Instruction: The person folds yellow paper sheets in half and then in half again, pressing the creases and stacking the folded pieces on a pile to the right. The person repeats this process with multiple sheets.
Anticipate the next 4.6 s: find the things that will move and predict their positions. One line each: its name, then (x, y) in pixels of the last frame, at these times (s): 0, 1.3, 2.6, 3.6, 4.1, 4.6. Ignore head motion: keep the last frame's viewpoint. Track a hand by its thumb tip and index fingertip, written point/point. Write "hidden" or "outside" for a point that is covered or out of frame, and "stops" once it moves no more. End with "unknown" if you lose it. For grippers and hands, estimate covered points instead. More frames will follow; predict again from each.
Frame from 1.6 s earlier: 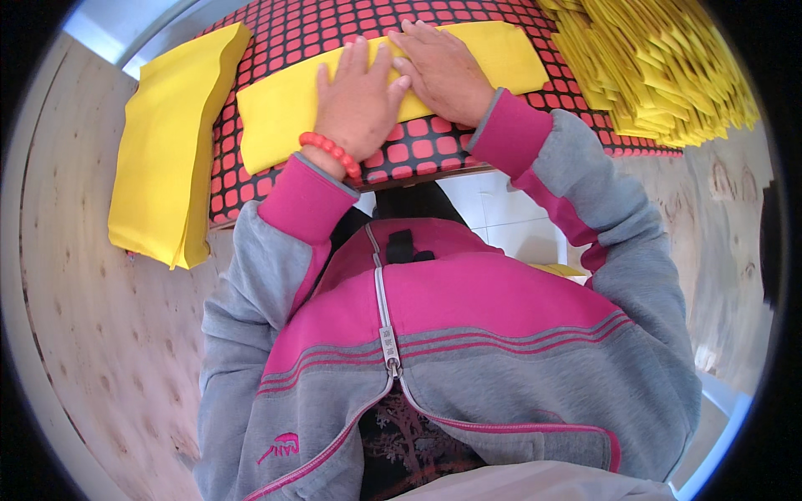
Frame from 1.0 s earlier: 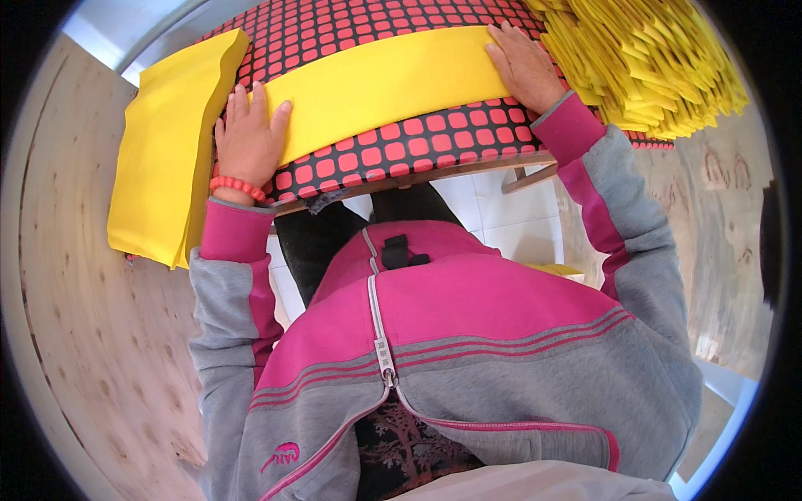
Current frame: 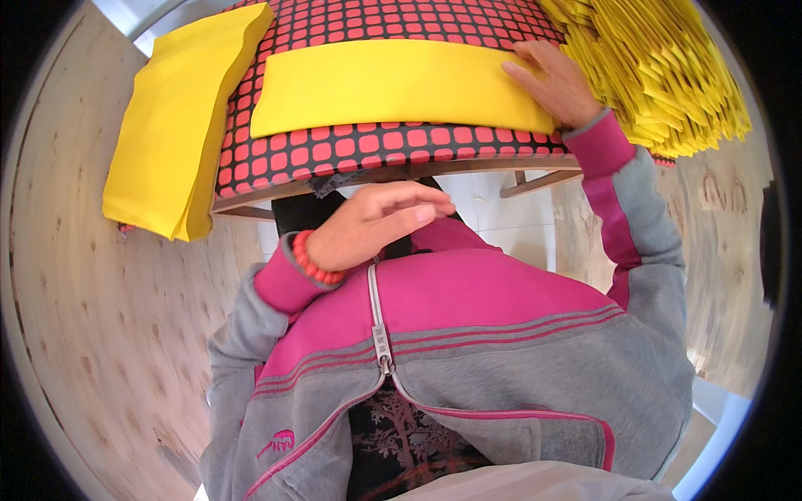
folded yellow paper sheet: (403, 81) (428, 133) (370, 47) (354, 23) (358, 34) (358, 73)
left hand: (423, 209)/(444, 194) (384, 59)/outside (336, 94)/(334, 78) (362, 138)/(360, 64) (362, 142)/(359, 74) (254, 207)/(283, 206)

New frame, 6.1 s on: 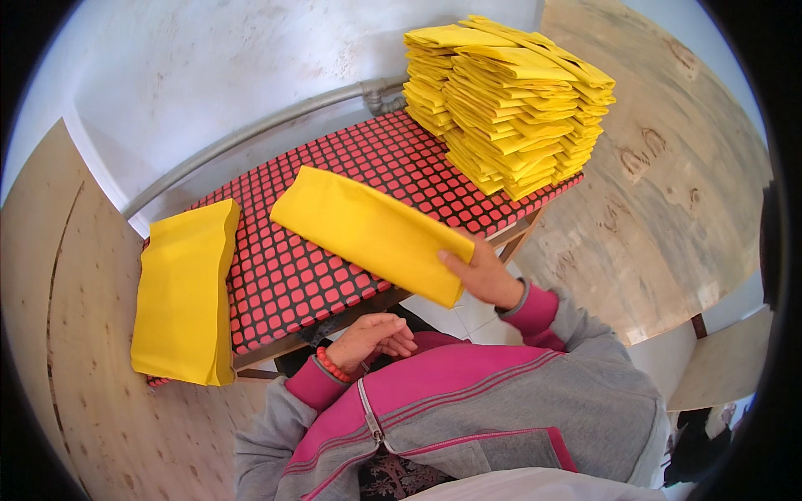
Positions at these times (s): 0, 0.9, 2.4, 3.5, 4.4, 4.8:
folded yellow paper sheet: (373, 232) (467, 33) (341, 231) (337, 222) (344, 221) (356, 221)
left hand: (400, 321)/(408, 338) (362, 329)/(382, 342) (307, 265)/(290, 240) (322, 267)/(311, 239) (319, 263)/(302, 234) (331, 267)/(322, 237)
right hand: (438, 255)/(431, 239) (545, 88)/(510, 76) (408, 268)/(414, 224) (406, 228)/(410, 204) (398, 261)/(390, 236) (327, 268)/(327, 236)

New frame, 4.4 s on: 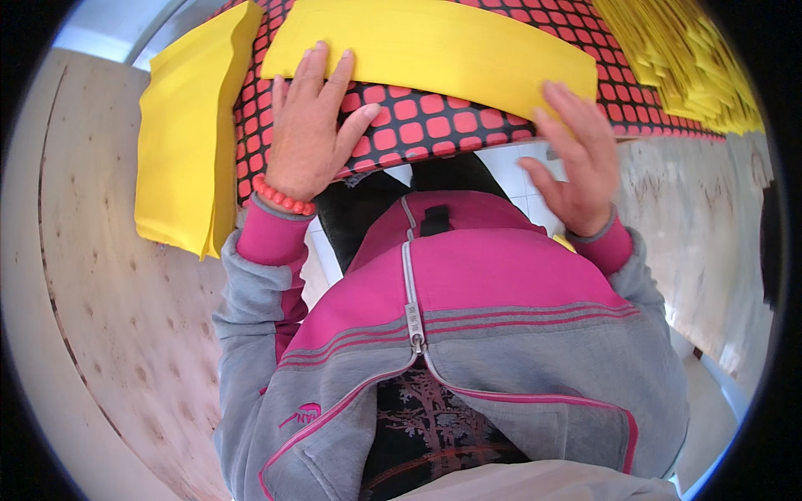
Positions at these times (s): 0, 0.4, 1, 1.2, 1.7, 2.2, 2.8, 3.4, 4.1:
folded yellow paper sheet: (436, 48) (456, 52) (453, 53) (463, 54) (430, 55) (425, 56) (454, 119) (439, 116) (419, 145)
left hand: (371, 110)/(348, 55) (392, 119)/(384, 63) (341, 77)/(308, 38) (341, 76)/(308, 39) (409, 110)/(395, 55) (396, 200)/(415, 167) (470, 186)/(506, 200) (457, 163)/(486, 181) (452, 195)/(462, 190)
right hand: (519, 153)/(528, 112) (385, 126)/(395, 67) (479, 150)/(523, 87) (525, 158)/(573, 104) (461, 169)/(485, 95) (558, 143)/(563, 115) (540, 235)/(558, 222) (508, 193)/(493, 182) (490, 222)/(479, 181)

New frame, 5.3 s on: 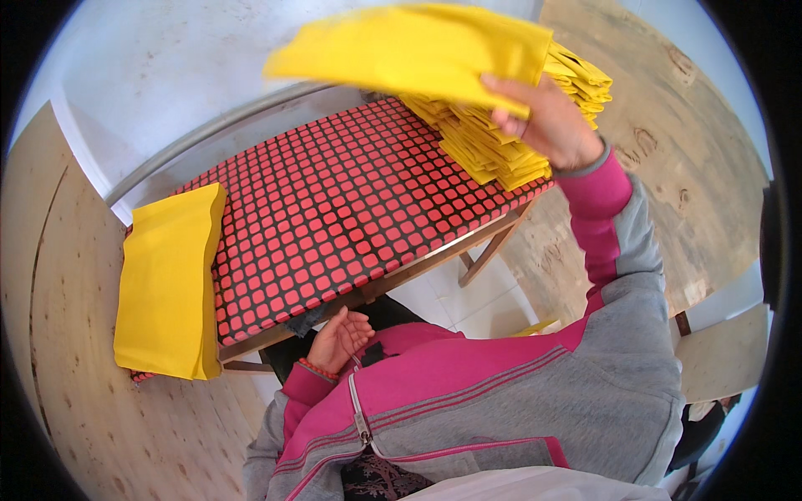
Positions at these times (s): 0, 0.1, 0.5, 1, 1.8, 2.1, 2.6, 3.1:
folded yellow paper sheet: (414, 50) (428, 9) (498, 12) (485, 27) (503, 31) (506, 36) hidden hidden
left hand: (338, 307)/(361, 318) (336, 308)/(359, 319) (332, 309)/(355, 319) (333, 304)/(355, 315) (341, 307)/(361, 316) (339, 308)/(359, 317) (308, 337)/(323, 338) (289, 393)/(298, 390)
right hand: (492, 77)/(477, 72) (509, 33)/(487, 32) (543, 24)/(526, 25) (558, 32)/(533, 42) (569, 62)/(558, 62) (575, 60)/(556, 72) (410, 301)/(413, 311) (319, 333)/(310, 323)

